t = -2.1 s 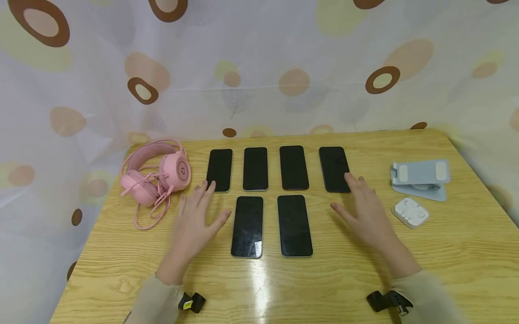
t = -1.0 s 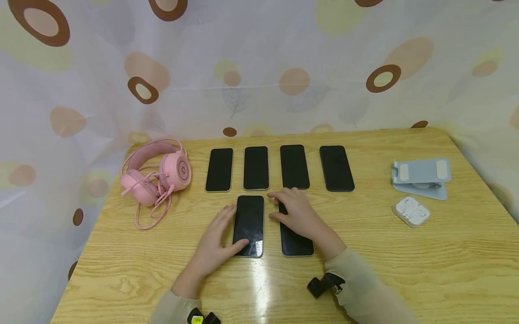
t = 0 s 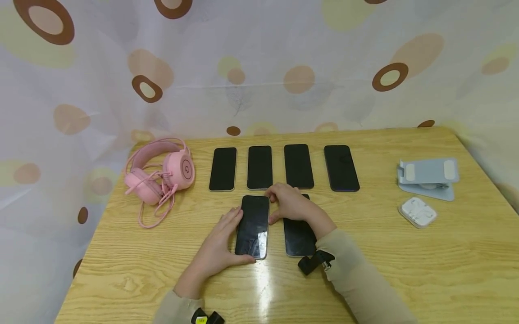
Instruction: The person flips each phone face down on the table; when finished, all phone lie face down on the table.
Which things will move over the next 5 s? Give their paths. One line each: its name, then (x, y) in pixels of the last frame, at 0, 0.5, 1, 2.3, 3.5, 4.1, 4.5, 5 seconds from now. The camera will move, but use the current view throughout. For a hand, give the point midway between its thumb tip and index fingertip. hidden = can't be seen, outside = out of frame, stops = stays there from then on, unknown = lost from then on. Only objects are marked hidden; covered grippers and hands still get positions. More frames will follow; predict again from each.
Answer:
right hand: (272, 207) (270, 202) (264, 200) (252, 190) (252, 197) (260, 196) (303, 194) (312, 200)

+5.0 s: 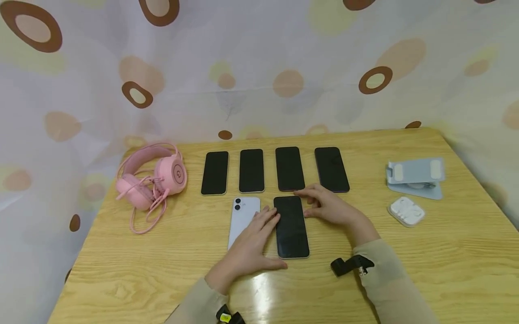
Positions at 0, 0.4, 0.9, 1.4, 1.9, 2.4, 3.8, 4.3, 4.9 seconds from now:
left hand: (289, 234) (287, 234) (288, 237) (290, 239) (289, 235) (289, 233) (287, 234) (280, 222) (220, 183)
right hand: (303, 201) (303, 204) (308, 206) (303, 203) (292, 198) (292, 198) (282, 198) (273, 197) (240, 176)

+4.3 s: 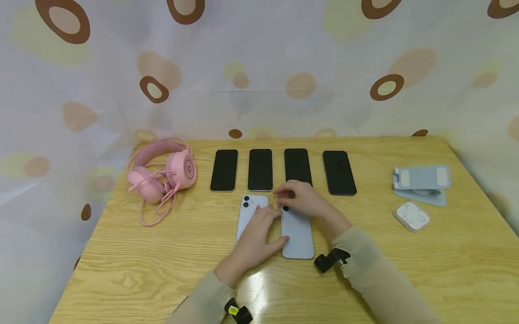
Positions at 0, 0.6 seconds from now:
left hand: (288, 221) (229, 181)
right hand: (281, 196) (249, 175)

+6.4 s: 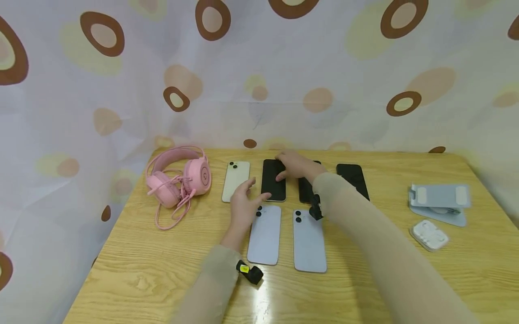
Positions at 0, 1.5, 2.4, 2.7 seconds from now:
left hand: (268, 184) (278, 187) (282, 183) (283, 183)
right hand: (280, 167) (281, 168) (283, 153) (283, 150)

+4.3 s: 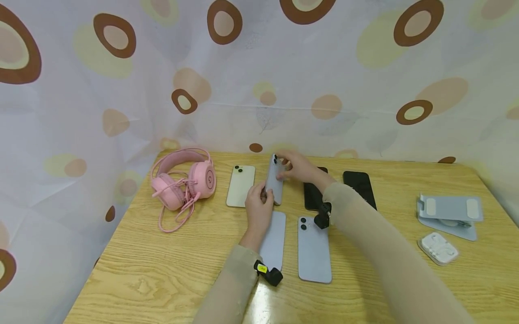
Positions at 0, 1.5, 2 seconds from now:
right hand: (281, 166) (291, 179) (294, 185)

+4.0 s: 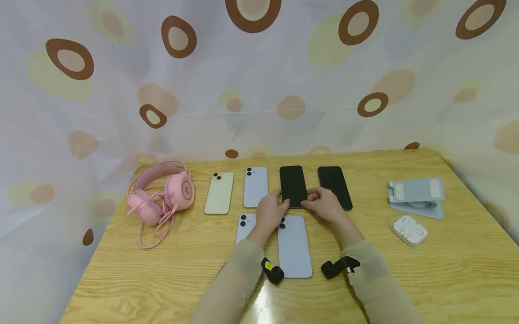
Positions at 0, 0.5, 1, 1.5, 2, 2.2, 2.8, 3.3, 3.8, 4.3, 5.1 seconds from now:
pink-purple smartphone: (294, 186) (292, 183) (286, 177) (281, 177) (278, 180) (280, 181) (286, 183) stops
left hand: (290, 193) (290, 192) (291, 188) (292, 184) (282, 185) (281, 186) (284, 191) (284, 194) (284, 194) (296, 191) (328, 195)
right hand: (309, 195) (307, 189) (299, 185) (293, 191) (295, 196) (299, 196) (302, 197) (304, 198) (304, 198) (330, 192) (349, 195)

